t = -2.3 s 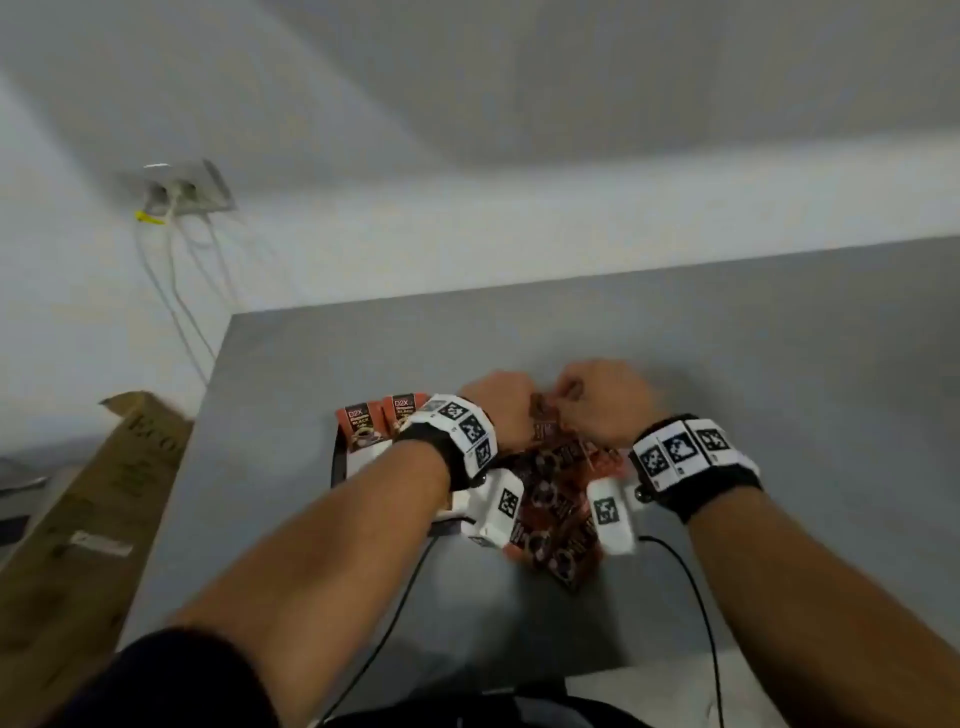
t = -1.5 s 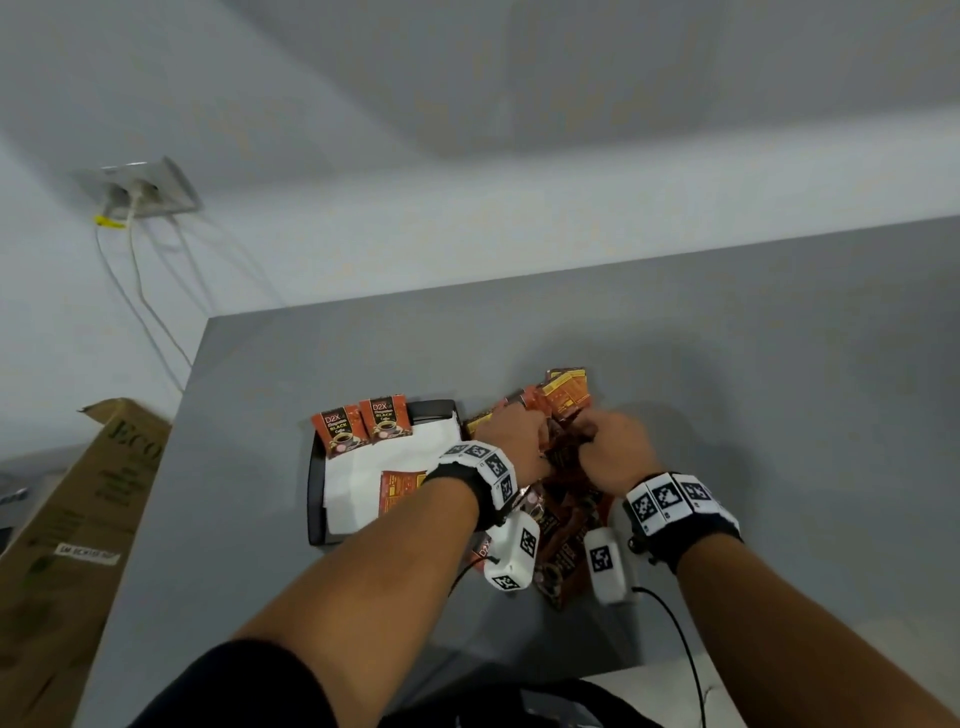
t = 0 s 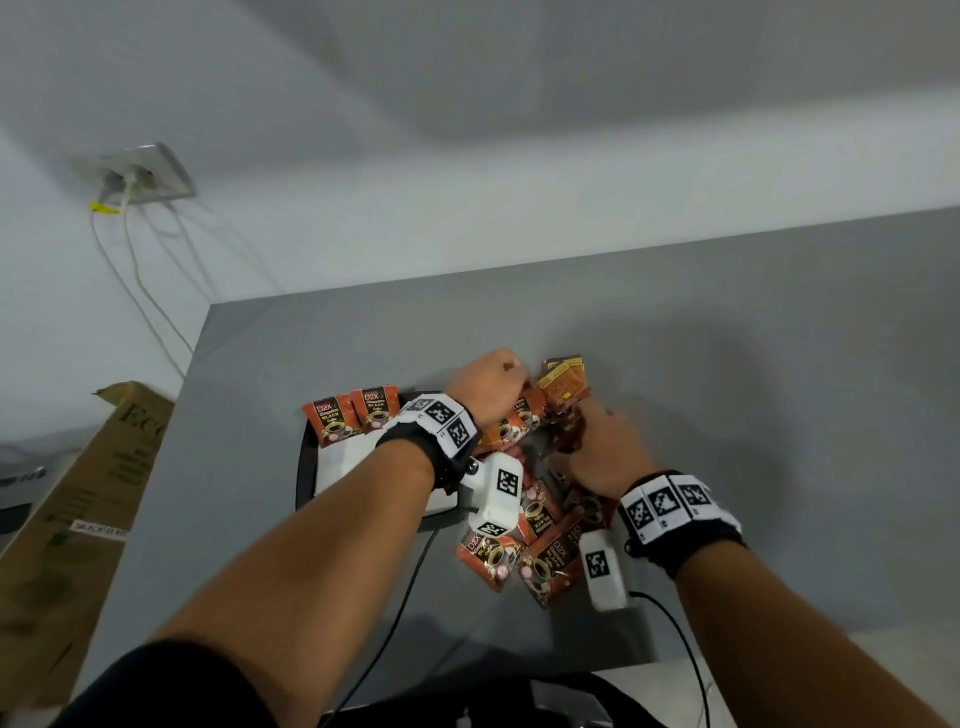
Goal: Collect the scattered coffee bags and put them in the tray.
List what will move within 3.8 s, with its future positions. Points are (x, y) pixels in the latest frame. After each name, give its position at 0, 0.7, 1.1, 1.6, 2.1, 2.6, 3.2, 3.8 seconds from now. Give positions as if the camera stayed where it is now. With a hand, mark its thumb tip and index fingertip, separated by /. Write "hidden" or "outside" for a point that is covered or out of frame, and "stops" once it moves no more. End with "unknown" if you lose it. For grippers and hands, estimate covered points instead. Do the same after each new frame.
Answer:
bunch of red coffee bags: hidden hidden hidden hidden hidden (547, 451) (539, 448) (506, 412)
left hand: (525, 367)/(524, 379) (517, 453)/(535, 446) (500, 400)/(529, 404) (535, 464)/(533, 423) (527, 482)/(542, 432) (563, 501)/(543, 439) (536, 468)/(547, 455) (521, 432)/(522, 402)
right hand: (546, 456)/(565, 422) (570, 421)/(589, 429) (598, 440)/(596, 425) (572, 451)/(590, 427) (580, 452)/(592, 424) (563, 454)/(582, 424) (574, 444)/(590, 413) (583, 436)/(578, 412)

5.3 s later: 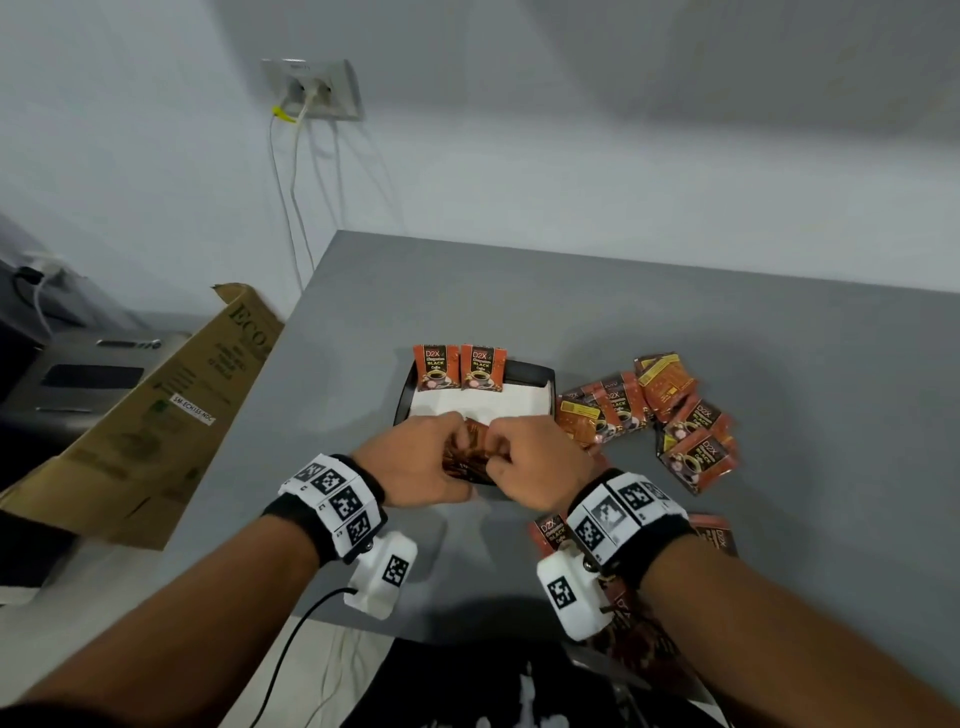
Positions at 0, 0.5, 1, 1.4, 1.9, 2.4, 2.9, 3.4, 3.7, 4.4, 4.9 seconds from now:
bunch of red coffee bags: (470, 452) (498, 452) (459, 466) stops
bunch of red coffee bags: hidden hidden (613, 614) (603, 622) (583, 573) (607, 562) (623, 495) (618, 495) (631, 476) (641, 408) (636, 411)
bunch of red and black coffee bags: hidden hidden (652, 642) (672, 588) (692, 530) (718, 511) (716, 524) (697, 465) (687, 434) (696, 418) (701, 418)
left hand: (474, 494)/(463, 455) (513, 483)/(492, 451) (612, 571)/(629, 552) (621, 626)/(633, 563) (585, 559)/(590, 556) (588, 547)/(619, 549) (633, 487)/(619, 468) (605, 480)/(615, 445) (628, 463)/(632, 444) (645, 395)/(641, 407) (622, 433)/(622, 402)
right hand: (494, 455)/(487, 455) (521, 450)/(513, 442) (642, 638)/(628, 587) (633, 614)/(632, 574) (676, 557)/(688, 502) (684, 544)/(719, 486) (695, 542)/(714, 505) (681, 464)/(722, 427) (685, 467)/(724, 427) (672, 437)/(716, 413) (681, 432)/(723, 411)

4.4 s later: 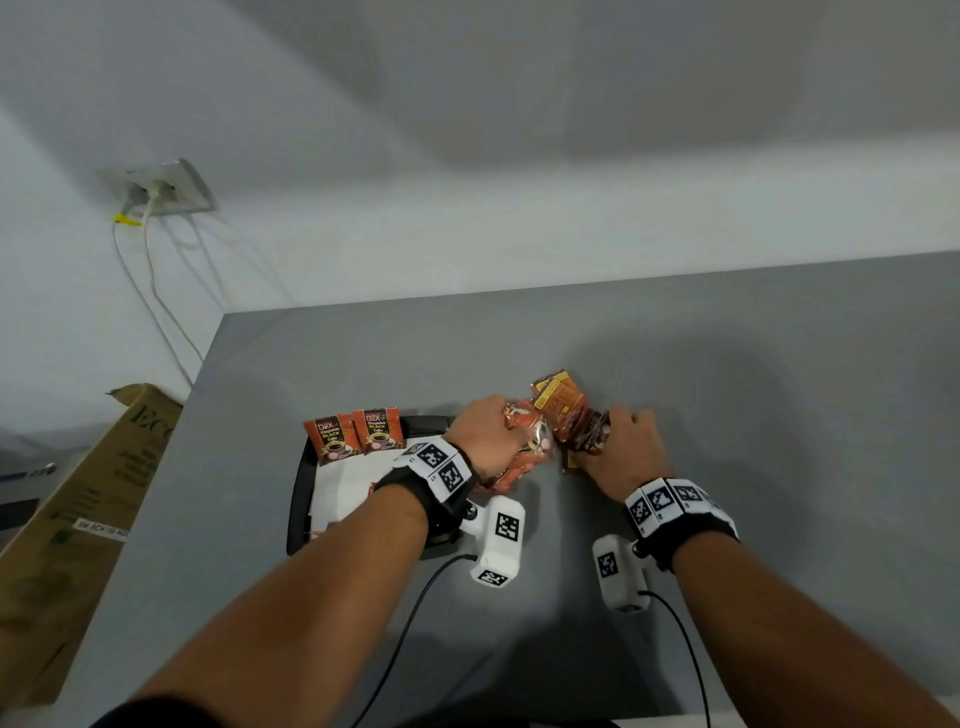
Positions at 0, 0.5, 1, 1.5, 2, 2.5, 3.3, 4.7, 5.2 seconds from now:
bunch of red coffee bags: (523, 440) (533, 439) (404, 403) (317, 495) (326, 525) (330, 525) (337, 527) stops
bunch of red and black coffee bags: (590, 432) (592, 432) (507, 411) (371, 491) hidden hidden hidden hidden hidden
small bunch of red coffee bags: hidden hidden hidden (487, 445) (487, 445) (487, 445) (487, 445) (525, 431) (533, 419)
bunch of orange coffee bags: hidden hidden hidden (532, 404) (532, 404) (532, 404) (532, 404) (550, 393) (560, 384)
left hand: (527, 426)/(521, 440) (522, 464)/(519, 432) (421, 395)/(414, 387) (336, 502)/(342, 483) (360, 580)/(359, 478) (373, 572)/(363, 481) (375, 577)/(369, 486) (498, 451)/(492, 432) (514, 446)/(509, 423)
right hand: (572, 456)/(607, 423) (577, 449)/(610, 421) (504, 405)/(497, 400) (359, 500)/(360, 484) (367, 528)/(376, 487) (369, 527)/(377, 503) (346, 542)/(376, 502) (535, 444)/(546, 415) (579, 375)/(584, 357)

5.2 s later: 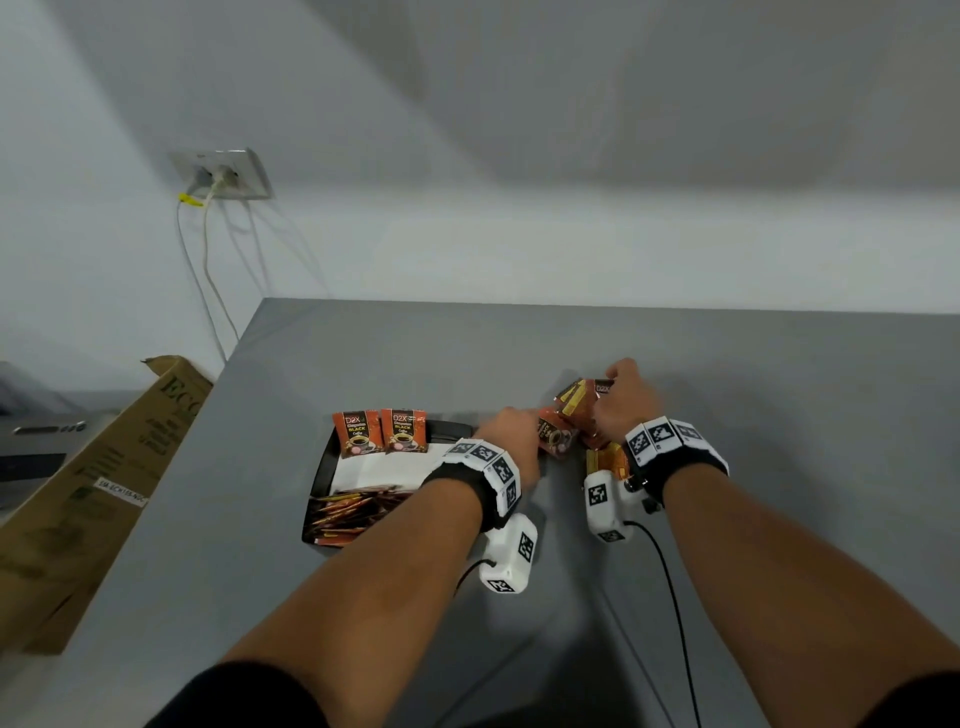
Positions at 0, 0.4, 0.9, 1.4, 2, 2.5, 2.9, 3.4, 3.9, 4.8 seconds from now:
small bunch of red coffee bags: (552, 434) (555, 431) (560, 444) (562, 445) (543, 412) (412, 415) (367, 452) (363, 464) (385, 499) (411, 500)
bunch of orange coffee bags: (582, 402) (578, 404) (581, 396) (573, 409) (572, 412) (570, 407) (564, 414) (404, 426) (393, 486) hidden
left hand: (531, 458)/(528, 435) (563, 452)/(551, 431) (554, 455)/(542, 415) (566, 467)/(544, 421) (536, 425)/(535, 403) (408, 411)/(418, 406) (368, 451)/(382, 444) (379, 482)/(380, 449) (389, 560)/(399, 468) (458, 444)/(444, 438)
right hand: (602, 396)/(609, 379) (595, 428)/(600, 411) (599, 389)/(601, 392) (593, 419)/(600, 404) (568, 417)/(599, 403) (565, 426)/(600, 396) (581, 444)/(583, 417) (432, 436)/(419, 425) (378, 539)/(384, 485) (465, 427)/(476, 400)

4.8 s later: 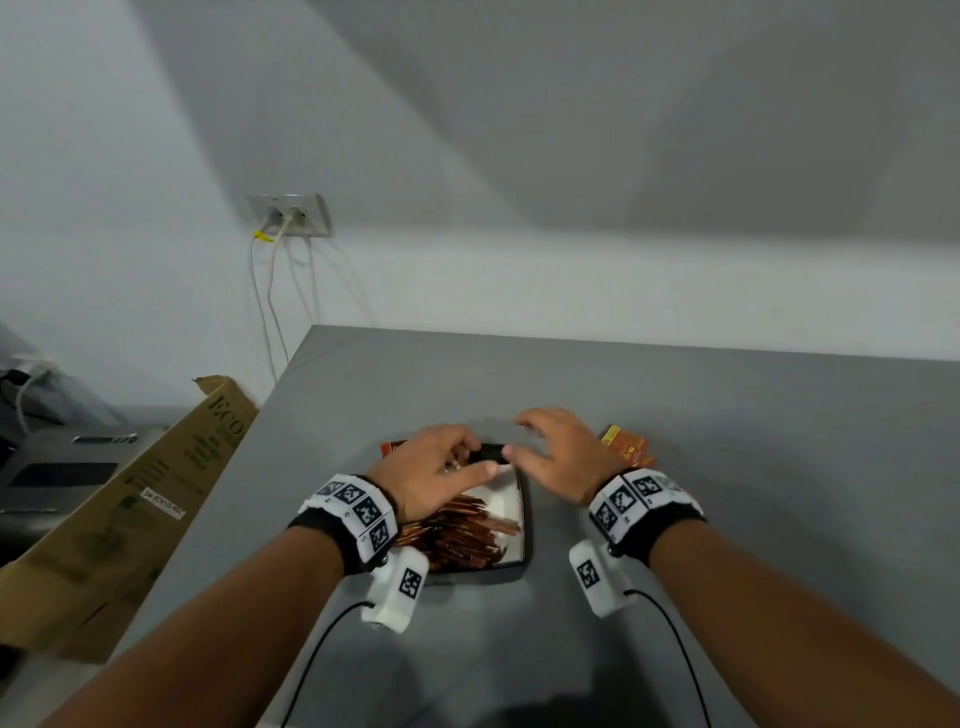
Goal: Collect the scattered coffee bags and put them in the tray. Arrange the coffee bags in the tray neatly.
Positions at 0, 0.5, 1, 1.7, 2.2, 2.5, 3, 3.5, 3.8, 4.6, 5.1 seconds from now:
orange coffee bag: (627, 444) (620, 446) (625, 456) (609, 481) (607, 490) (558, 424) (423, 484) (425, 494) (427, 497) hidden hidden
orange coffee bags: hidden hidden (679, 493) (666, 480) (665, 486) (621, 460) (442, 482) (446, 487) (448, 495) hidden hidden
left hand: (499, 463)/(483, 459) (598, 446)/(607, 439) (601, 483)/(621, 443) (624, 477)/(606, 454) (604, 488)/(602, 460) (560, 417)/(557, 418) (417, 483)/(425, 476) (410, 497)/(417, 491) (409, 494)/(419, 497) (397, 456)/(410, 425) (425, 574)/(434, 487)
right hand: (503, 449)/(511, 425) (631, 520)/(615, 476) (671, 464)/(670, 457) (650, 491)/(663, 473) (660, 499)/(670, 474) (610, 459)/(605, 439) (449, 489)/(437, 471) (444, 507)/(440, 479) (457, 492)/(449, 482) (459, 445)/(449, 423) (452, 579)/(439, 489)

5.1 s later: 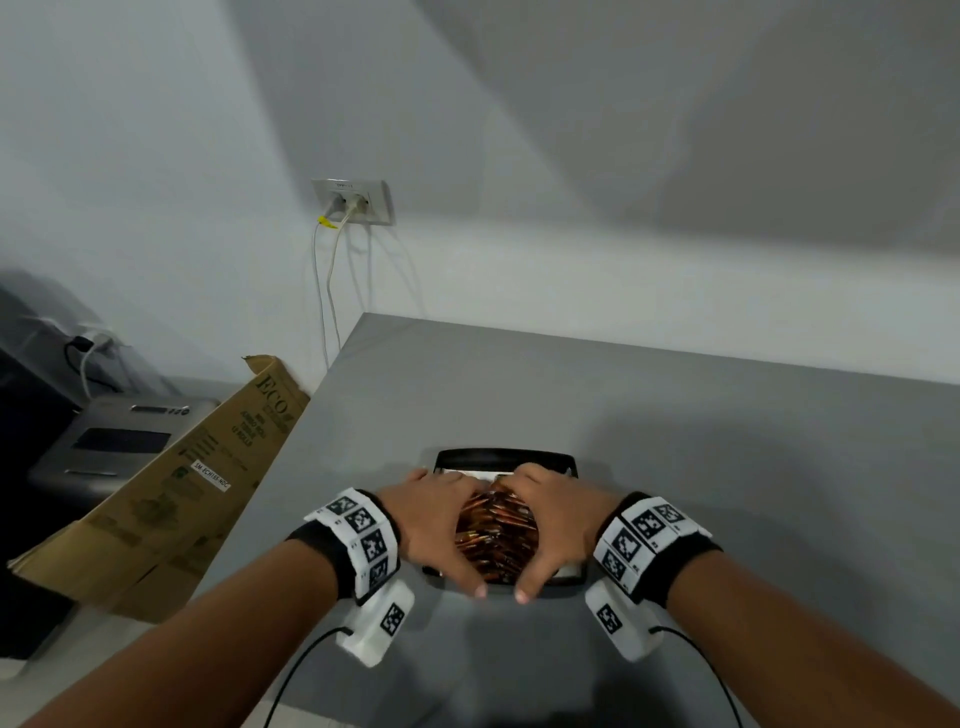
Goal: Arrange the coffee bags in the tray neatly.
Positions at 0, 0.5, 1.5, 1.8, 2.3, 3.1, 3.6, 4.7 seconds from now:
red and black coffee bag: hidden hidden hidden hidden (531, 448) (490, 430) (460, 444) (454, 435)
left hand: (487, 586)/(492, 493) (486, 570)/(491, 494) (488, 489)/(488, 455) (460, 479)/(472, 473) (458, 463)/(471, 469) (501, 418)/(483, 396) (457, 429)/(452, 425) (473, 452)/(472, 439)
right hand: (514, 593)/(496, 495) (529, 572)/(506, 501) (525, 474)/(517, 440) (531, 470)/(519, 466) (546, 431)/(535, 436) (512, 431)/(499, 416) (527, 468)/(522, 464) (528, 470)/(529, 477)

